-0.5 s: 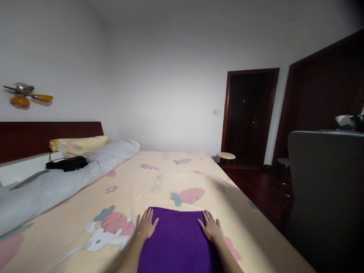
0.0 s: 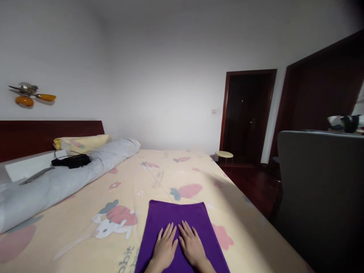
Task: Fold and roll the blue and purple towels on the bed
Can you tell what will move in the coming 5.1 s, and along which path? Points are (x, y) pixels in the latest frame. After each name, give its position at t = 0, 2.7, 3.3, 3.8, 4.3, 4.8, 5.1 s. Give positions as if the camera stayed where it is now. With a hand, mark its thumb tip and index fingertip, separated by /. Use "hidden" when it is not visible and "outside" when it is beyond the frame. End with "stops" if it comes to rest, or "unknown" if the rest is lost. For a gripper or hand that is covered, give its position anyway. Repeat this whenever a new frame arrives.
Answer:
purple towel: (179, 238) (179, 249) (180, 250) (180, 249) (178, 241) stops
left hand: (177, 240)/(177, 227) outside/(135, 267) outside outside (147, 256)/(152, 242) outside/(156, 255) (134, 269)/(150, 253)
right hand: (178, 237)/(177, 225) outside/(230, 271) outside outside (213, 258)/(208, 245) outside/(202, 253) (220, 270)/(210, 254)

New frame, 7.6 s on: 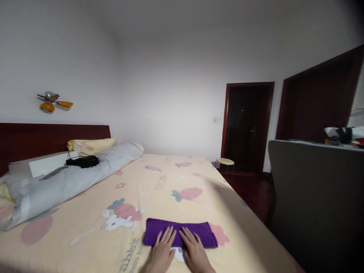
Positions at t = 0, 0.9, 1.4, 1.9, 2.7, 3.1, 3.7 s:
purple towel: (180, 232) (178, 245) (178, 240) (176, 241) (204, 233) (215, 231) (264, 223)
left hand: (173, 251)/(177, 231) (140, 241)/(145, 238) (176, 255)/(179, 231) (144, 250)/(151, 232) outside outside/(192, 266) unknown
right hand: (188, 252)/(179, 230) (216, 244)/(210, 238) (192, 255)/(180, 231) (212, 250)/(203, 233) (213, 200)/(214, 196) (225, 191)/(222, 189) (278, 236)/(264, 225)

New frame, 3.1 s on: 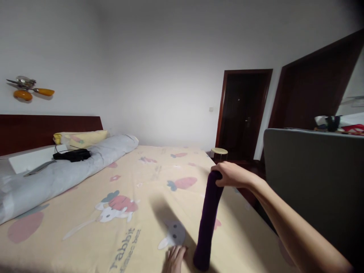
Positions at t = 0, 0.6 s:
purple towel: (209, 220) (255, 208)
right hand: (219, 181)/(216, 179) (267, 219)/(254, 210)

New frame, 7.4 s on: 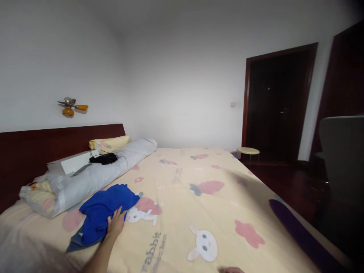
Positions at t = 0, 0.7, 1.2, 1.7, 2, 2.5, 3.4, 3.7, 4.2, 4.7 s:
blue towel: (108, 206) (110, 206) (112, 205) (173, 247) (182, 253) (185, 255) (209, 250) (205, 246) (191, 239) (197, 235)

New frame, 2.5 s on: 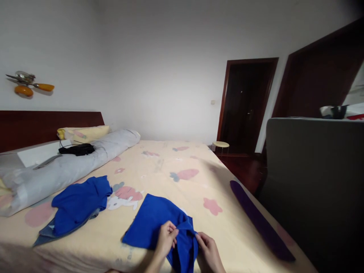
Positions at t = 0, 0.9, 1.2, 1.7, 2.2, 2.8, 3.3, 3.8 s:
blue towel: (161, 227) (181, 222) (179, 219) (168, 216) (173, 212) (179, 211) (180, 211) (180, 208)
left hand: (179, 227)/(174, 231) (138, 216)/(142, 211) (143, 223)/(144, 220) (134, 194)/(130, 197) (130, 191)/(128, 190) (131, 183)/(129, 185) unknown
right hand: (195, 234)/(194, 243) (242, 220)/(241, 215) (230, 216)/(232, 218) (225, 229)/(220, 223) (228, 220)/(226, 214) (226, 197)/(230, 197) (233, 194)/(229, 193) (230, 190)/(228, 191)

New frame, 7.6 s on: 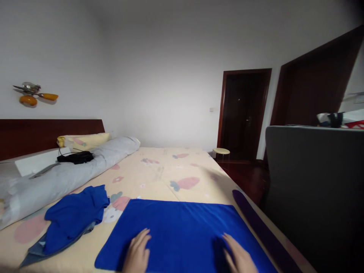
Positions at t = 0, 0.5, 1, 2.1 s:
left hand: (142, 251)/(152, 238) (143, 241)/(141, 227) (153, 233)/(158, 219) (167, 210)/(169, 200)
right hand: (226, 254)/(221, 238) (217, 250)/(218, 232) (196, 238)/(194, 221) (191, 212)/(188, 200)

